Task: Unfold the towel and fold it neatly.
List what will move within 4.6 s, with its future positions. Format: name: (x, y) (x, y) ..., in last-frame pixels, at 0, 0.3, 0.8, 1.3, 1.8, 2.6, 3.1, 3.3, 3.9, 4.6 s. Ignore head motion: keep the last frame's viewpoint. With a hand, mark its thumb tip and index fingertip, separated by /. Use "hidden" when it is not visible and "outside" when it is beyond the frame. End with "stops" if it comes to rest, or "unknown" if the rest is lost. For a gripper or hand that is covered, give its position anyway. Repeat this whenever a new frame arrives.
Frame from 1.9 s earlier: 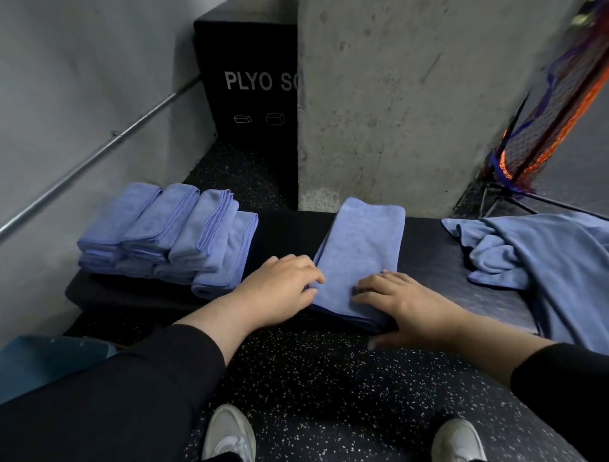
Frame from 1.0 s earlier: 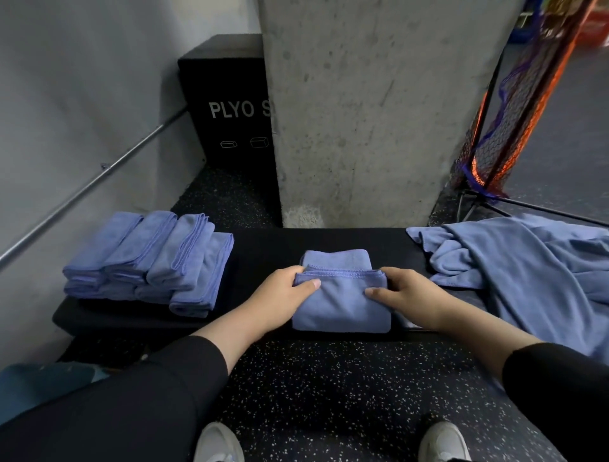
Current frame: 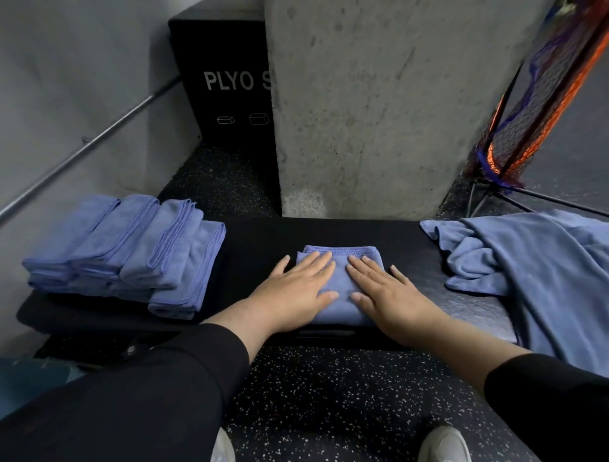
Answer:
blue microfiber towel: (340, 283) (344, 282) (346, 282) (341, 290) (341, 286) (285, 235) (126, 197) (61, 199) (63, 215) (38, 202)
left hand: (335, 290)/(333, 257) (336, 289)/(332, 254) (334, 302)/(327, 284) (320, 279)/(316, 271) (328, 305)/(322, 260) (262, 239)/(261, 242) (103, 221)/(93, 213) (32, 219)/(31, 224) (49, 233)/(20, 232) (24, 210)/(9, 195)
right hand: (352, 293)/(347, 264) (364, 305)/(362, 279) (368, 296)/(375, 291) (367, 288)/(372, 275) (362, 315)/(356, 266) (313, 229)/(302, 219) (160, 166)/(163, 176) (103, 165)/(106, 175) (83, 177)/(90, 169) (72, 173)/(76, 170)

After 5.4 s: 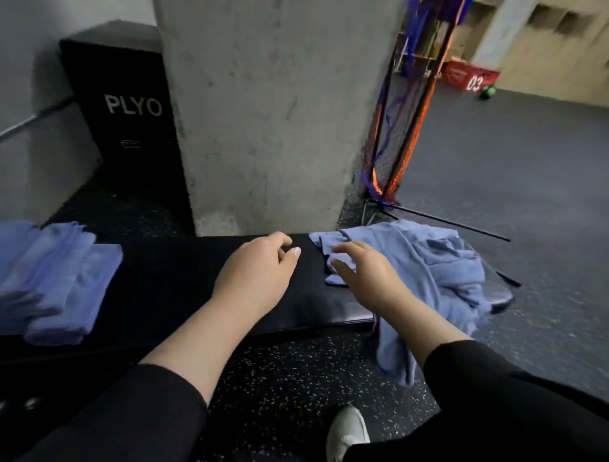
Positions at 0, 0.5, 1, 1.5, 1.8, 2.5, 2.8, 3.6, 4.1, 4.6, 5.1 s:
blue microfiber towel with logo: (409, 276) (399, 287) (367, 285) (219, 239) (175, 273) (218, 266) (196, 269) (208, 248) (198, 252) (214, 255) (221, 280)
left hand: (295, 245)/(290, 240) (326, 261)/(320, 264) (323, 262)/(311, 251) (213, 222)/(217, 239) (188, 231)/(191, 252) (224, 267)/(216, 280) (213, 237)/(215, 251) (180, 242)/(190, 244) (215, 223)/(190, 247) (188, 245)/(172, 256) (151, 277)/(133, 296)
right hand: (335, 262)/(332, 255) (411, 266)/(417, 267) (354, 214)/(357, 222) (262, 172)/(256, 172) (208, 226)/(205, 214) (259, 215)/(257, 208) (224, 238)/(228, 229) (273, 207)/(271, 203) (213, 260)/(228, 243) (263, 228)/(272, 238) (290, 261)/(300, 270)

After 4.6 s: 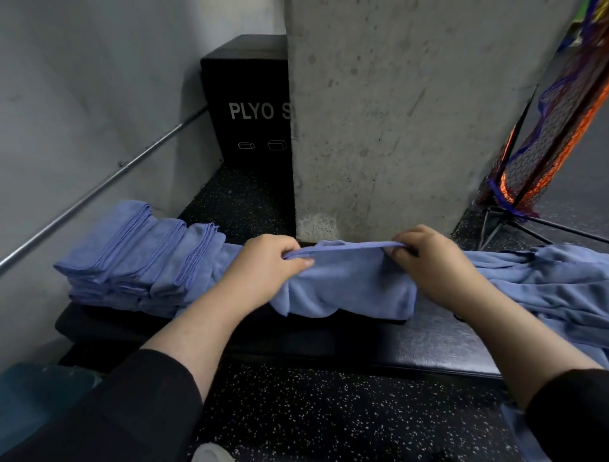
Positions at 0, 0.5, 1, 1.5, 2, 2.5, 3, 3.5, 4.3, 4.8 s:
blue microfiber towel with logo: (347, 280) (348, 307) (355, 198) (351, 209) (354, 228) (353, 208) (351, 286) (355, 331) (352, 307) (352, 323)
left hand: (312, 260)/(297, 270) (273, 287)/(257, 305) (275, 184)/(280, 159) (269, 193)/(283, 179) (268, 213)/(283, 218) (268, 210)/(281, 198) (277, 296)/(271, 310) (279, 335)/(274, 350) (295, 273)/(288, 286) (283, 308)/(269, 324)
right hand: (390, 246)/(399, 259) (419, 288)/(431, 301) (448, 185)/(443, 165) (436, 202)/(423, 207) (438, 212)/(434, 229) (437, 220)/(428, 214) (420, 307)/(436, 317) (431, 356)/(454, 372) (398, 275)/(412, 294) (409, 313)/(432, 333)

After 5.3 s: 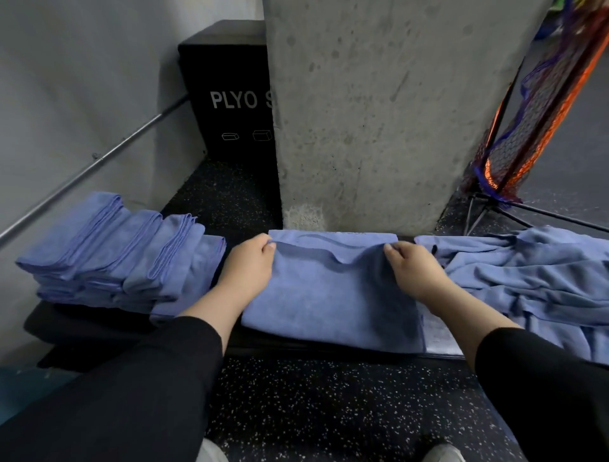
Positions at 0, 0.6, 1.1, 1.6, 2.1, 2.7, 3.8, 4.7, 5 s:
blue microfiber towel with logo: (333, 291) (333, 329) (335, 311) (337, 310) (338, 315) (334, 314) (372, 379) (332, 288) (333, 287)
left hand: (269, 241)/(269, 253) (266, 291)/(256, 307) (258, 241)/(259, 252) (259, 244)/(259, 252) (274, 259)/(282, 243) (241, 231)/(231, 249) (185, 229)/(177, 270) (308, 305)/(308, 273) (302, 306)/(302, 277)
right hand: (386, 245)/(388, 265) (385, 294)/(406, 313) (390, 240)/(393, 256) (391, 239)/(399, 247) (381, 260)/(379, 250) (440, 242)/(458, 253) (597, 241)/outside (358, 305)/(365, 273) (374, 317)/(369, 298)

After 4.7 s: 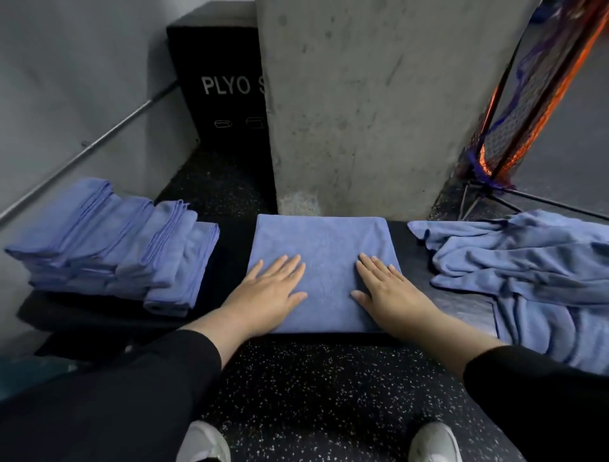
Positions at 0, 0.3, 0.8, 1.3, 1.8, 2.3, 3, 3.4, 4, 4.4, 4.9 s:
blue microfiber towel with logo: (325, 272) (327, 272) (325, 272) (324, 268) (329, 305) (327, 285) (317, 284) (312, 277) (309, 269) (313, 265) (313, 288)
left hand: (302, 289)/(302, 258) (296, 291)/(296, 263) (286, 336)/(285, 301) (250, 307)/(245, 314) (239, 285)/(223, 300) (251, 247)/(241, 259) (279, 265)/(289, 252) (260, 274)/(276, 267) (272, 304)/(275, 290) (292, 335)/(297, 297) (296, 292)/(298, 293)
right hand: (352, 289)/(359, 258) (367, 300)/(363, 282) (393, 320)/(389, 314) (405, 316)/(396, 311) (411, 287)/(428, 300) (390, 246)/(404, 258) (338, 282)/(352, 273) (316, 255)/(326, 253) (312, 299)/(320, 294) (336, 312)/(329, 306) (348, 307)/(348, 307)

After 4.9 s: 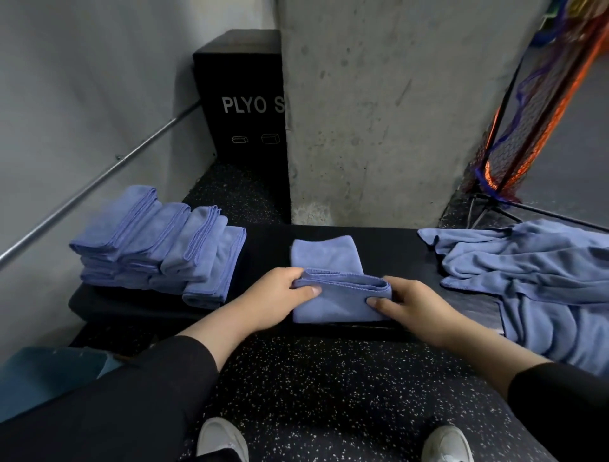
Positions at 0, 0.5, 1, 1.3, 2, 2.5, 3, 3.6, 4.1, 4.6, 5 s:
blue microfiber towel with logo: (335, 283) (330, 275) (329, 278) (329, 279) (331, 284) (335, 277) (336, 266) (285, 246) (161, 204) (144, 217) (144, 212)
left hand: (320, 286)/(321, 288) (302, 255)/(301, 253) (317, 271)/(316, 256) (318, 285)/(314, 256) (316, 297)/(301, 300) (307, 270)/(315, 268) (318, 286)/(318, 254) (270, 247)/(261, 237) (159, 230)/(154, 226) (140, 236)/(140, 246) (122, 230)/(127, 216)
right hand: (368, 299)/(367, 300) (352, 250)/(365, 262) (340, 251)/(337, 251) (346, 286)/(336, 267) (356, 289)/(369, 293) (352, 264)/(353, 266) (353, 274)/(355, 259) (312, 246)/(306, 231) (200, 179)/(200, 180) (177, 189)/(182, 191) (176, 179)/(186, 170)

